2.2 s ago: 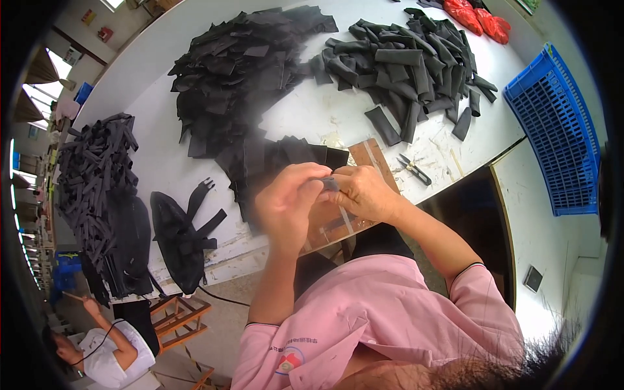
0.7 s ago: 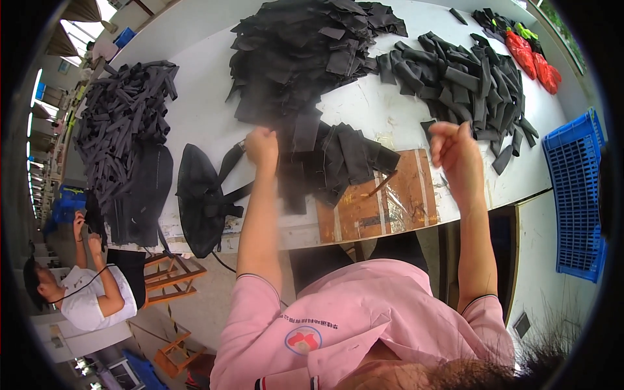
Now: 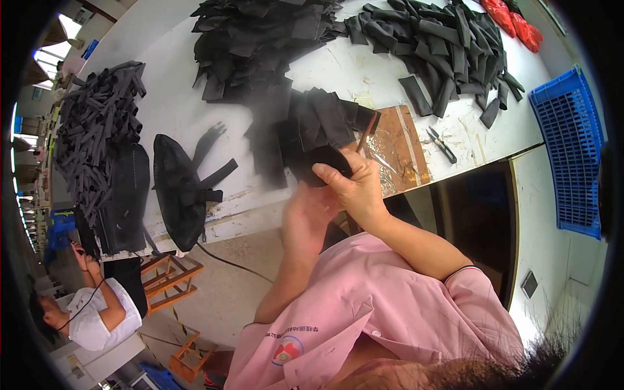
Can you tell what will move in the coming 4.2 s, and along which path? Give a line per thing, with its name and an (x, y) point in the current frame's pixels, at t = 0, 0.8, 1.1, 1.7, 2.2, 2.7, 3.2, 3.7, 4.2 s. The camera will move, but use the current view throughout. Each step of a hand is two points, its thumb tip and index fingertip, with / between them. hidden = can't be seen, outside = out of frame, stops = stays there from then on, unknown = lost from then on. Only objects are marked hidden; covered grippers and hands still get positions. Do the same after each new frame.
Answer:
dark gray fabric sleeve: (322, 166) (345, 174) (335, 167) (338, 176) (331, 175) (332, 191) (350, 218) (363, 147) (353, 134)
left hand: (296, 185)/(306, 182) (344, 186)/(342, 186) (333, 183)/(324, 176) (335, 189)/(326, 178) (336, 187)/(332, 188) (320, 187)/(314, 171) (353, 221)/(351, 181) (336, 139)/(348, 115) (349, 141)/(339, 122)
right hand: (316, 170)/(319, 171) (351, 198)/(356, 182) (348, 190)/(348, 179) (347, 182)/(347, 170) (344, 191)/(345, 181) (345, 187)/(345, 192) (361, 181)/(360, 191) (380, 126)/(384, 138) (366, 124)/(363, 141)

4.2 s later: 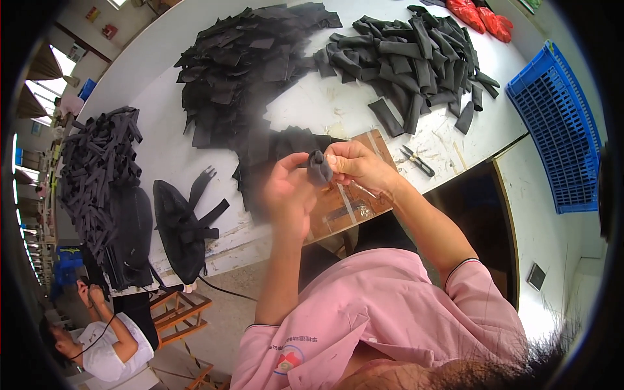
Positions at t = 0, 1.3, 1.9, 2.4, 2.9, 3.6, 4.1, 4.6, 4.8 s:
dark gray fabric sleeve: (319, 169) (332, 163) (316, 172) hidden hidden hidden hidden hidden hidden
dark gray fabric sleeve: hidden hidden hidden (261, 143) (253, 174) (306, 241) (295, 215) (308, 208) (322, 206)
left hand: (315, 176)/(305, 159) (342, 167)/(338, 160) (290, 169)/(302, 160) (254, 144)/(246, 146) (240, 182)/(237, 184) (287, 233)/(287, 230) (301, 221)/(300, 224) (302, 211)/(299, 215) (314, 210)/(309, 207)
right hand: (328, 158)/(330, 173) (333, 184)/(337, 181) (325, 186)/(343, 184) (400, 41)/(370, 60) (294, 206)/(300, 186) (309, 234)/(309, 226) (304, 236)/(308, 218) (319, 207)/(316, 205) (327, 201)/(325, 201)

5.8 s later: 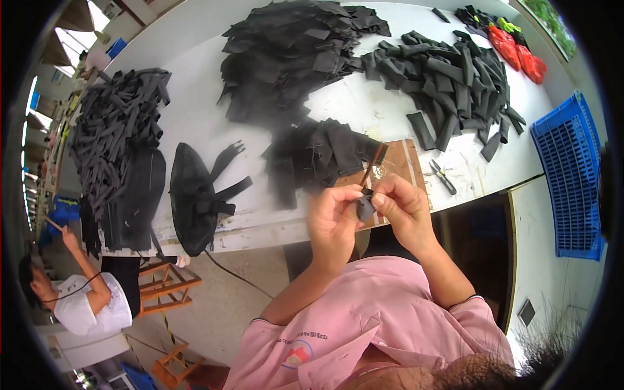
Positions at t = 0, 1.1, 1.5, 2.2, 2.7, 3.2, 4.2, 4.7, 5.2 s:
dark gray fabric sleeve: (365, 206) (353, 160) (371, 163) (383, 161) (358, 157) (432, 88) hidden hidden hidden
dark gray fabric sleeve: hidden hidden hidden hidden hidden hidden (280, 161) (314, 185) (313, 187)
left hand: (359, 200)/(357, 192) (339, 152)/(346, 140) (359, 161)/(358, 147) (388, 169)/(384, 167) (339, 149)/(348, 141) (312, 137)/(310, 135) (267, 179)/(265, 170) (296, 178)/(298, 179) (303, 178)/(304, 180)
right hand: (374, 196)/(377, 201) (363, 150)/(365, 166) (375, 156)/(373, 166) (369, 182)/(369, 182) (365, 177)/(381, 180) (416, 117)/(403, 139) (298, 183)/(300, 177) (317, 177)/(326, 176) (320, 192)/(324, 179)

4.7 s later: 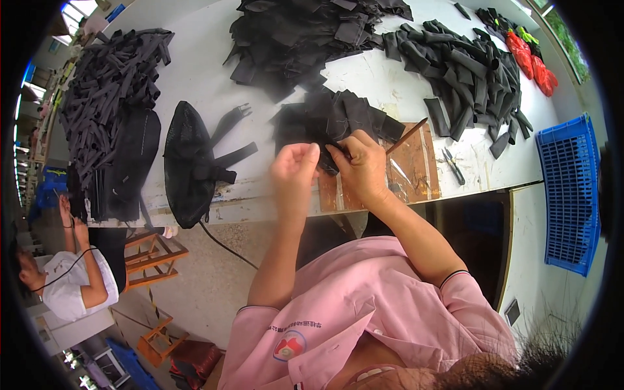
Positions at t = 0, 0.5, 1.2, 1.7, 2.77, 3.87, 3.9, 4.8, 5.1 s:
dark gray fabric sleeve: (329, 156) (326, 158) (329, 154) (339, 164) (400, 126) (370, 122) (371, 125) (381, 131) (388, 118)
left hand: (312, 146)/(312, 148) (317, 147)/(318, 149) (322, 166)/(316, 153) (329, 174)/(318, 157) (376, 105)/(399, 94) (362, 128)/(365, 120) (366, 132)/(368, 123) (363, 115)/(374, 112) (340, 102)/(345, 96)
right hand: (333, 148)/(342, 148) (333, 164)/(339, 151) (344, 163)/(344, 155) (347, 168)/(350, 179) (421, 105)/(415, 128) (387, 152)/(406, 144) (387, 151)/(405, 146) (387, 152)/(403, 154) (410, 130)/(412, 144)

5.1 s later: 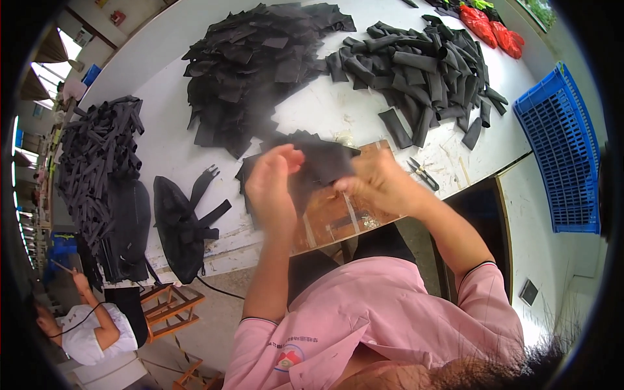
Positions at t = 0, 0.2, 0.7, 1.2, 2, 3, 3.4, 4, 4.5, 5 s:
dark gray fabric sleeve: hidden (253, 128) (250, 142) (303, 201) (307, 212) (307, 205) (307, 195) (318, 226) (313, 210) (325, 227)
left hand: (279, 158)/(284, 148) (265, 138)/(256, 138) (225, 149)/(222, 151) (272, 214)/(269, 210) (301, 222)/(299, 220) (292, 216)/(283, 206) (297, 222)/(276, 206) (310, 237)/(310, 207) (309, 225)/(305, 212) (315, 235)/(303, 217)
right hand: (345, 171)/(358, 178) (417, 72)/(386, 95) (312, 222)/(318, 227) (301, 208)/(313, 208) (307, 240)/(316, 212) (311, 221)/(315, 223) (312, 219)/(318, 222) (320, 217)/(324, 219) (322, 224)/(330, 219) (332, 225)/(334, 227)

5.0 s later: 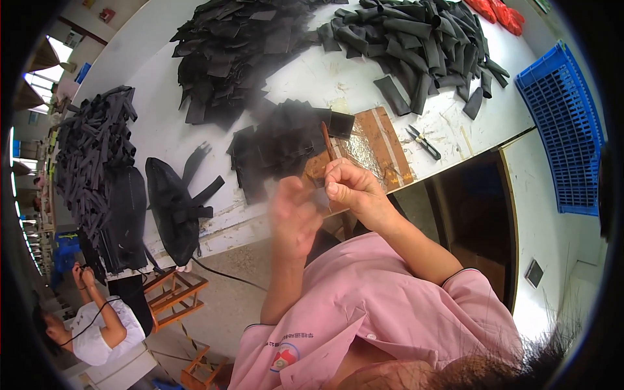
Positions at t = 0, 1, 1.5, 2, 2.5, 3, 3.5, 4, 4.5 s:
dark gray fabric sleeve: (319, 193) (317, 135) (312, 123) (337, 142) (329, 140) (327, 133) (343, 140) (318, 140) (326, 145)
left hand: (308, 201)/(295, 182) (285, 120)/(312, 99) (294, 124)/(300, 108) (329, 155)/(323, 139) (310, 133)/(318, 127) (334, 132)/(334, 122) (350, 144)/(346, 136) (284, 128)/(294, 120) (317, 137)/(317, 130)
right hand: (326, 189)/(329, 193) (324, 111)/(333, 129) (323, 115)/(329, 133) (329, 134)/(333, 144) (343, 138)/(343, 123) (334, 155)/(349, 149) (335, 164)/(341, 160) (329, 158)/(348, 147) (325, 165)/(346, 159)

